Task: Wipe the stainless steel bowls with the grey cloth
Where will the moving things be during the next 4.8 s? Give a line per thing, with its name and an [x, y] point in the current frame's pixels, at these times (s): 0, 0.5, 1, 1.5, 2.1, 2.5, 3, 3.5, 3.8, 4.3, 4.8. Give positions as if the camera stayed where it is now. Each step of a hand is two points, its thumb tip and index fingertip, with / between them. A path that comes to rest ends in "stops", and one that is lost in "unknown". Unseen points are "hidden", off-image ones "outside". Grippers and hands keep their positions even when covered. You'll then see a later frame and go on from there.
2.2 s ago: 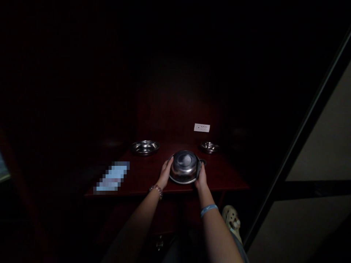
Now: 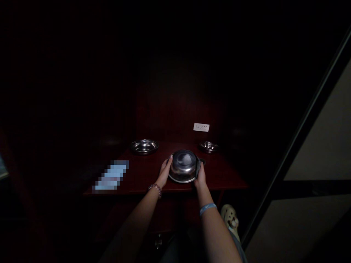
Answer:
large stainless steel bowl: [183, 166] [183, 165] [186, 162] [179, 156] [181, 163] [183, 163] [183, 152] [182, 158] [179, 156] [175, 156] [175, 157]
grey cloth: [199, 167] [198, 167] [193, 165] [188, 163] [197, 167] [199, 166] [194, 157] [175, 168] [174, 171] [199, 161] [201, 162]
left hand: [172, 157]/[175, 158] [173, 157]/[175, 158] [172, 158]/[174, 158] [165, 157]/[169, 156] [168, 158]/[171, 157] [170, 159]/[172, 158] [167, 157]/[172, 156] [170, 156]/[174, 156] [169, 158]/[174, 159] [164, 159]/[168, 159] [163, 158]/[169, 156]

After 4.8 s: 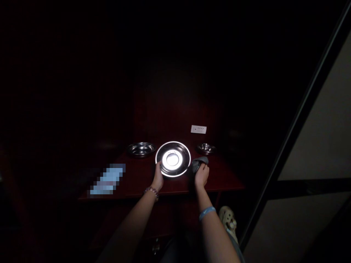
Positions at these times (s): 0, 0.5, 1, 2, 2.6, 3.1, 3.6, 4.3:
large stainless steel bowl: [173, 159] [176, 160] [183, 157] [185, 159] [185, 157] [184, 160] [184, 156] [181, 157]
grey cloth: [199, 164] [185, 171] [188, 169] hidden [188, 169] [195, 166] [192, 168] [190, 167]
left hand: [161, 161]/[166, 159] [162, 160]/[168, 158] [176, 165]/[177, 162] [175, 164]/[176, 162] [181, 171]/[183, 170] unknown
right hand: [204, 164]/[199, 164] [183, 167]/[184, 167] [186, 167]/[186, 167] unknown

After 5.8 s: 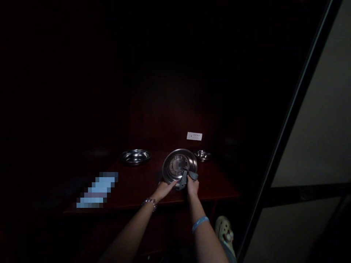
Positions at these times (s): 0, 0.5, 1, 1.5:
grey cloth: hidden [193, 173] [191, 176] [186, 182]
left hand: [177, 181]/[176, 174] [171, 173]/[172, 171] [176, 180]/[175, 173] [167, 172]/[168, 172]

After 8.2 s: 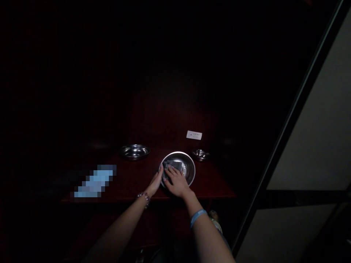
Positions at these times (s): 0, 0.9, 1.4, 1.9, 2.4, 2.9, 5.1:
grey cloth: [168, 170] [179, 174] [184, 162] [182, 163] [168, 171] [179, 173] [179, 176]
right hand: [164, 179]/[165, 169] [174, 170]/[178, 175] [176, 172]/[182, 163] [175, 172]/[178, 162] [164, 178]/[162, 171] [172, 175]/[174, 177] [177, 181]/[175, 180]

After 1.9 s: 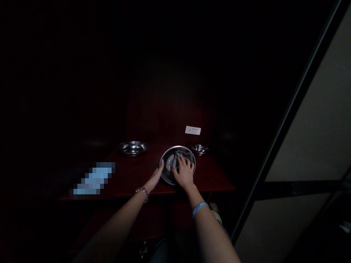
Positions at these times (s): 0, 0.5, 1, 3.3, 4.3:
grey cloth: [182, 159] [168, 166] [179, 168] [178, 171] [181, 158]
right hand: [175, 167]/[178, 157] [164, 174]/[162, 166] [172, 170]/[174, 172] [177, 176]/[175, 175] [175, 174]/[174, 161]

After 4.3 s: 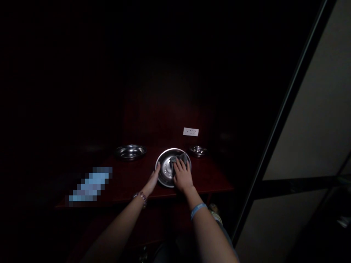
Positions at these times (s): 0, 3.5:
grey cloth: [179, 161] [171, 166]
right hand: [174, 177]/[173, 164] [173, 168]/[170, 160]

